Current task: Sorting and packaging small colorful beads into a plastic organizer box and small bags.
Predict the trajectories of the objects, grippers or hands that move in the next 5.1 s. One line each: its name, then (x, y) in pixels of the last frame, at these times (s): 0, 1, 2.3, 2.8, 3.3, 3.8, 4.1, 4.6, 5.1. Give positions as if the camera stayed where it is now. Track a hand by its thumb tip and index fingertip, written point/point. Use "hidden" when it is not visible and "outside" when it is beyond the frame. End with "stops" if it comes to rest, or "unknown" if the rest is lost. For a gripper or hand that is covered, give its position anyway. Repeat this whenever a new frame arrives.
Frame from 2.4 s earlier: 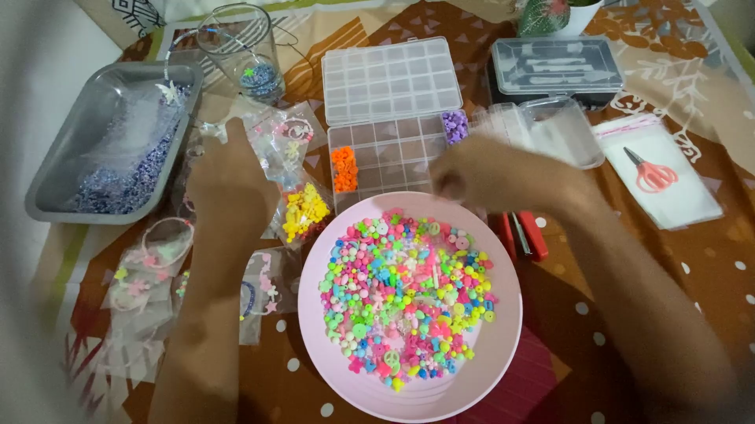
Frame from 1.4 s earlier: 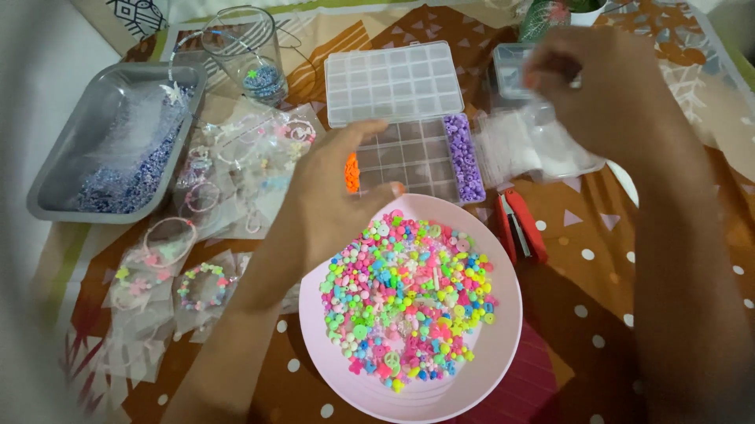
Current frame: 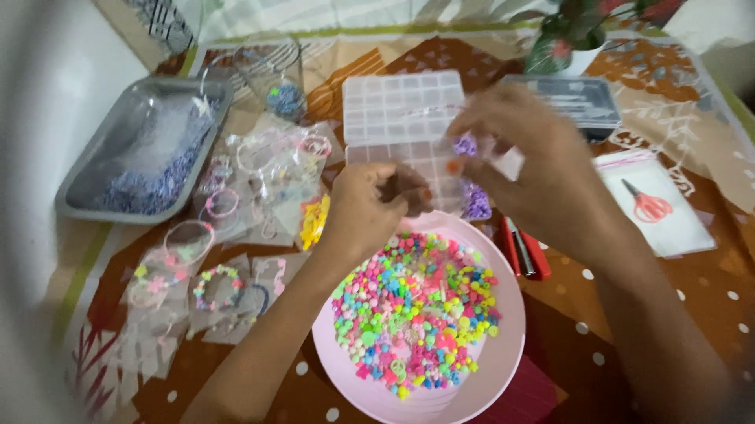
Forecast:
small clear plastic bag: (434, 165) (410, 159) (407, 158) (393, 145) (401, 144) (426, 178) (438, 176) (448, 170) (467, 169)
few yellow beads: hidden hidden hidden hidden hidden (429, 134) (438, 143) (444, 190) (456, 232)
left hand: (418, 196)/(430, 192) (409, 173)/(411, 169) (404, 172)/(408, 166) (397, 162)/(398, 156) (398, 160)/(400, 153) (415, 182)/(417, 175) (426, 198)/(428, 190) (433, 212)/(443, 187) (435, 213)/(449, 195)
right hand: (461, 159)/(449, 142) (362, 276)/(352, 279) (372, 282)/(356, 271) (359, 283)/(343, 277) (360, 279)/(355, 274) (440, 127)/(434, 133) (446, 137)/(440, 133) (466, 146)/(451, 155) (487, 142)/(462, 139)

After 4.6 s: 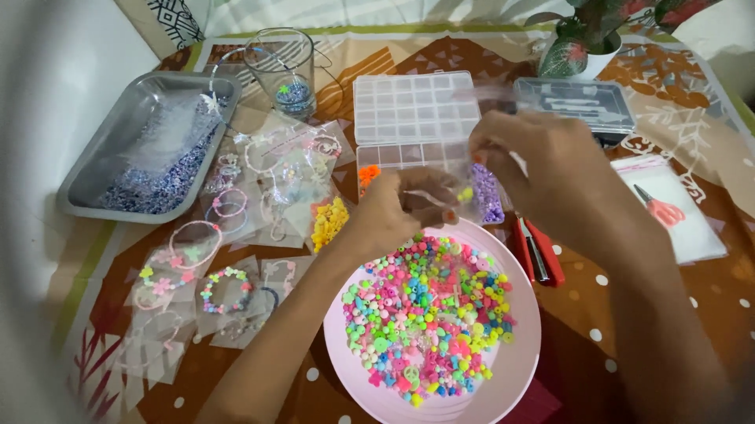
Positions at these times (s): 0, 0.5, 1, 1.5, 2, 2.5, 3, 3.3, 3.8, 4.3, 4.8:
small clear plastic bag: (470, 174) (491, 174) (434, 139) (434, 142) (429, 140) (428, 140) (427, 141) stops
few yellow beads: (465, 194) (477, 238) (429, 208) (430, 213) stops
few yellow beads: hidden hidden hidden hidden hidden (420, 261) hidden hidden hidden (385, 286) hidden
left hand: (451, 216)/(462, 191) (455, 218)/(469, 200) (421, 169)/(424, 168) (428, 171)/(427, 162) (427, 171)/(427, 164) (424, 167)/(424, 160) (425, 171)/(424, 164) (421, 171)/(422, 162) (425, 173)/(424, 167) (421, 173)/(422, 167) (419, 171)/(421, 165)
right hand: (490, 151)/(475, 160) (514, 147)/(488, 144) (450, 201)/(444, 208) (430, 280)/(421, 275) (417, 271)/(398, 279) (424, 267)/(404, 274) (412, 259)/(398, 270) (414, 274)/(403, 283) (399, 284)/(385, 287) (390, 290)/(374, 285) (437, 262)/(433, 265)

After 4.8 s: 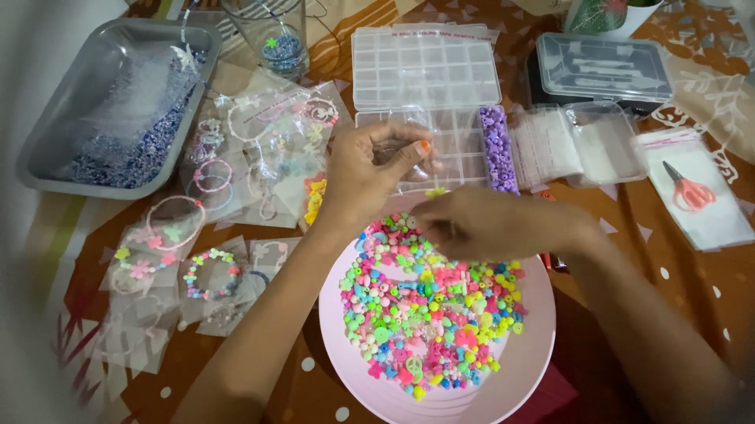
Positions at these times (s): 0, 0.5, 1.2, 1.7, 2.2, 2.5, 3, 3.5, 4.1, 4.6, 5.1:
small clear plastic bag: (439, 111) (442, 112) (466, 144) (506, 178) (501, 174) (472, 127) (466, 122) (467, 95) (462, 98) stops
few yellow beads: (436, 192) (437, 193) (441, 214) (451, 242) (468, 229) hidden hidden hidden hidden hidden hidden
few yellow beads: hidden hidden (519, 173) (599, 132) (485, 203) (462, 193) (458, 189) (474, 167) (465, 172) stops
left hand: (431, 142)/(433, 135) (434, 146)/(435, 137) (428, 174)/(448, 162) (472, 209)/(475, 200) (475, 202)/(472, 194) (452, 168)/(454, 147) (446, 144)/(452, 131) (455, 114)/(461, 98) (446, 111)/(457, 102) (450, 117)/(458, 116) (449, 120)/(456, 119)
right hand: (446, 245)/(442, 248) (443, 259)/(443, 255) (506, 197)/(488, 185) (573, 142)/(575, 152) (551, 152)/(502, 134) (501, 256)/(435, 245) (432, 264)/(422, 260) (432, 276)/(423, 274) (418, 288)/(409, 301) (438, 298)/(413, 313) (433, 286)/(450, 295)

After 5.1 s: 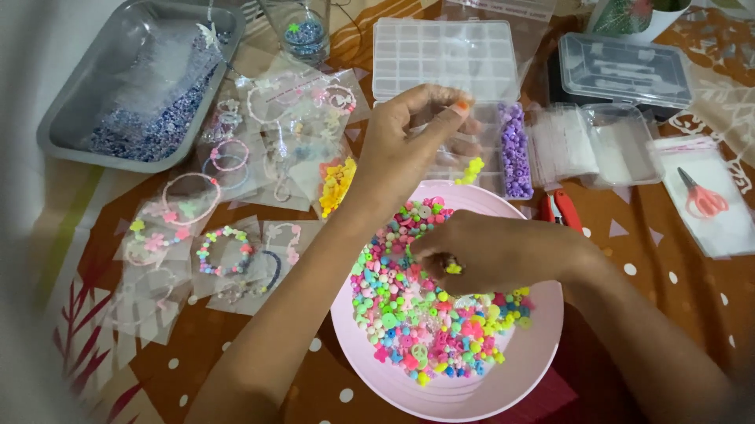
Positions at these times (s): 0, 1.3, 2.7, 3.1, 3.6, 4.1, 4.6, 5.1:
small clear plastic bag: (481, 92) (480, 96) (483, 97) (512, 129) (520, 168) (522, 164) (531, 154) (564, 148)
few yellow beads: (453, 267) hidden hidden (570, 145) (573, 122) (522, 187) (510, 200) hidden
left hand: (467, 108)/(473, 108) (467, 110)/(472, 112) (465, 117)/(474, 112) (486, 149)/(495, 139) (480, 188)/(516, 183) (490, 187)/(506, 186) (463, 190)/(516, 154) (467, 198)/(461, 197)
right hand: (439, 274)/(455, 283) (448, 287)/(458, 293) (438, 300)/(405, 310) (556, 165)/(543, 159) (595, 136)/(552, 113) (580, 114)/(548, 115) (606, 99)/(580, 83) (614, 129)/(566, 123)

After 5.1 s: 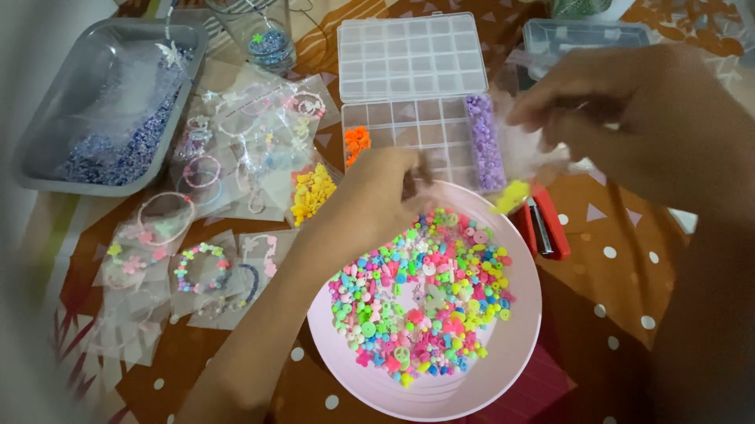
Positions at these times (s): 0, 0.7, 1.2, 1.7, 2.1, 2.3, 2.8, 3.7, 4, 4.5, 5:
small clear plastic bag: (519, 141) (542, 124) (532, 128) (524, 135) (482, 174) (475, 186) (471, 177) (522, 137) (520, 136) (518, 137) (515, 140)
left hand: (435, 197)/(429, 197) (360, 219)/(379, 213) (364, 218)/(376, 236) (360, 221)/(374, 236) (390, 198)/(392, 214) (460, 167)/(479, 162) (444, 170)/(456, 180) (390, 216)/(404, 224) (365, 220)/(386, 223) (392, 227)/(422, 236) (418, 227)/(418, 248)
right hand: (566, 118)/(518, 116) (594, 99)/(535, 105) (558, 114)/(517, 113) (546, 113)/(510, 123) (498, 178)/(484, 171) (474, 194)/(484, 181) (486, 168)/(486, 174) (588, 102)/(523, 111) (573, 104)/(516, 116) (564, 112)/(514, 117) (550, 113)/(509, 120)

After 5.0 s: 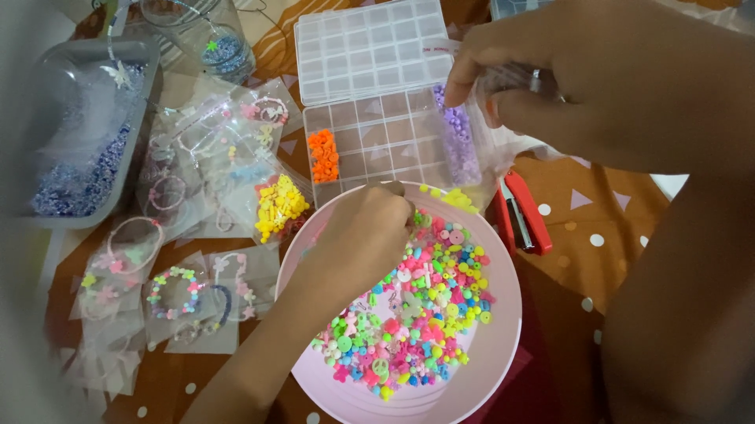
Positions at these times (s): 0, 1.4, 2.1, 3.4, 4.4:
small clear plastic bag: (470, 134) (460, 133) (451, 137) (456, 135) (459, 139)
left hand: (392, 229)/(392, 251) (366, 224)/(377, 249) (380, 229)/(384, 246) (392, 145)/(397, 131) (396, 223)/(407, 230)
right hand: (503, 102)/(463, 112) (495, 102)/(457, 119) (485, 105)/(445, 126) (512, 121)/(461, 111) (497, 121)/(453, 129)

